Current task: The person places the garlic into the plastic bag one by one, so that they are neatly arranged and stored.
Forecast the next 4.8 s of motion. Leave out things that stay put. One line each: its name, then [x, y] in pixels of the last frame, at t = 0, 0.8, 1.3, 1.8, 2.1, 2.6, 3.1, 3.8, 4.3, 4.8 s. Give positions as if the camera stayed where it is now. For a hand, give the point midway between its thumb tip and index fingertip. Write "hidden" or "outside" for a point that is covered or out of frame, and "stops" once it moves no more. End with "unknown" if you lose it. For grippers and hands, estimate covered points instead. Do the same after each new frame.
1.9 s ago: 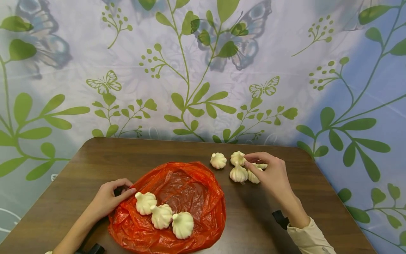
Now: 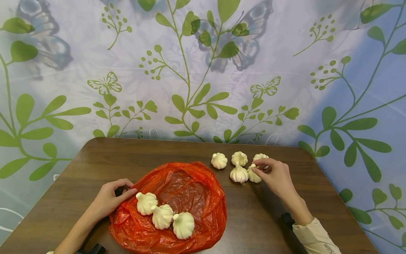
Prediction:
white garlic bulb: [255, 174] [257, 172] [254, 172] [244, 177] [237, 180] [223, 191] [216, 199] [210, 210] [206, 217] [204, 221]
right hand: [256, 167] [261, 164] [258, 163] [247, 168] [240, 172] [225, 183] [217, 191] [209, 203] [204, 210] [200, 218]

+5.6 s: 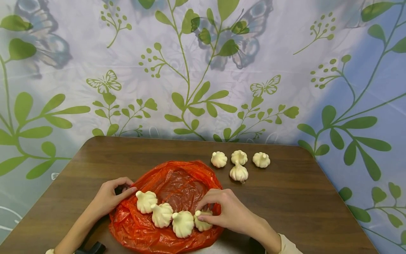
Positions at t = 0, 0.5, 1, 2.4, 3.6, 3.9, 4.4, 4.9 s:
white garlic bulb: [239, 173] [239, 173] [239, 173] [239, 173] [237, 174] [236, 173] [232, 172] [221, 170]
right hand: [199, 217] [206, 202] [217, 186] [242, 163] [239, 163] [237, 162] [234, 162] [225, 160]

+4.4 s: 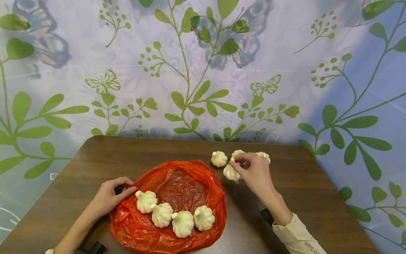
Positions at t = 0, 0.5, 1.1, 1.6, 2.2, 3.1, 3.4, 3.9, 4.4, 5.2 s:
white garlic bulb: [232, 172] [222, 170] [209, 170] [200, 173] [185, 177] [173, 181] [170, 184] [166, 190] stops
right hand: [234, 161] [225, 159] [210, 160] [200, 163] [184, 167] [172, 173] [169, 177] [165, 183] [165, 190] [176, 183]

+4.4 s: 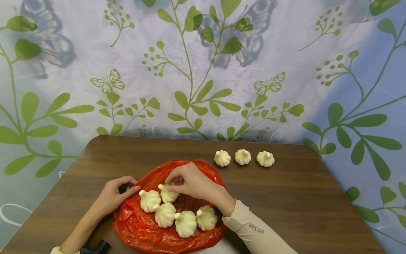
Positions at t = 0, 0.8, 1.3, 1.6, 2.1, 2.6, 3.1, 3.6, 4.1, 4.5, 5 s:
right hand: [168, 189] [179, 181] [196, 173] [209, 164] [222, 157] [244, 152] [259, 146] [274, 142] [275, 149] [272, 155] [270, 157]

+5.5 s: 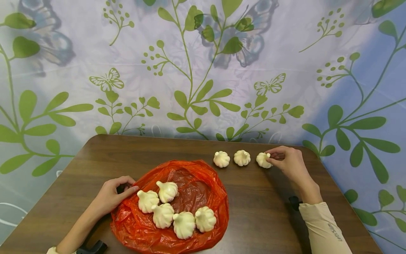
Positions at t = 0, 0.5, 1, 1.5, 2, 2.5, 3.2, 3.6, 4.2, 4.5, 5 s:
white garlic bulb: [264, 160] [267, 154] [264, 154] [255, 156] [246, 159] [237, 164] [223, 171] [212, 177] [202, 182] [198, 182] [191, 180]
right hand: [270, 157] [274, 150] [271, 149] [262, 151] [254, 154] [244, 159] [228, 167] [215, 171] [202, 177] [199, 176] [192, 176]

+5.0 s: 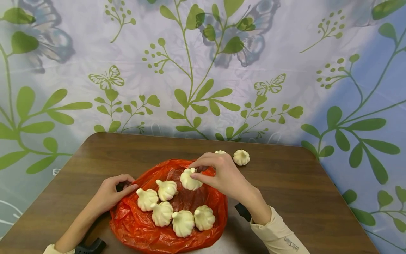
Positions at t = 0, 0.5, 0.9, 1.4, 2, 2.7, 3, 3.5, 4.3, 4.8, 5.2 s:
white garlic bulb: [191, 179] [184, 191] [182, 200] stops
right hand: [191, 175] [182, 187] [179, 196] [179, 197] [190, 180] [211, 160] [223, 154] [239, 148] [251, 150] [247, 154] [246, 154]

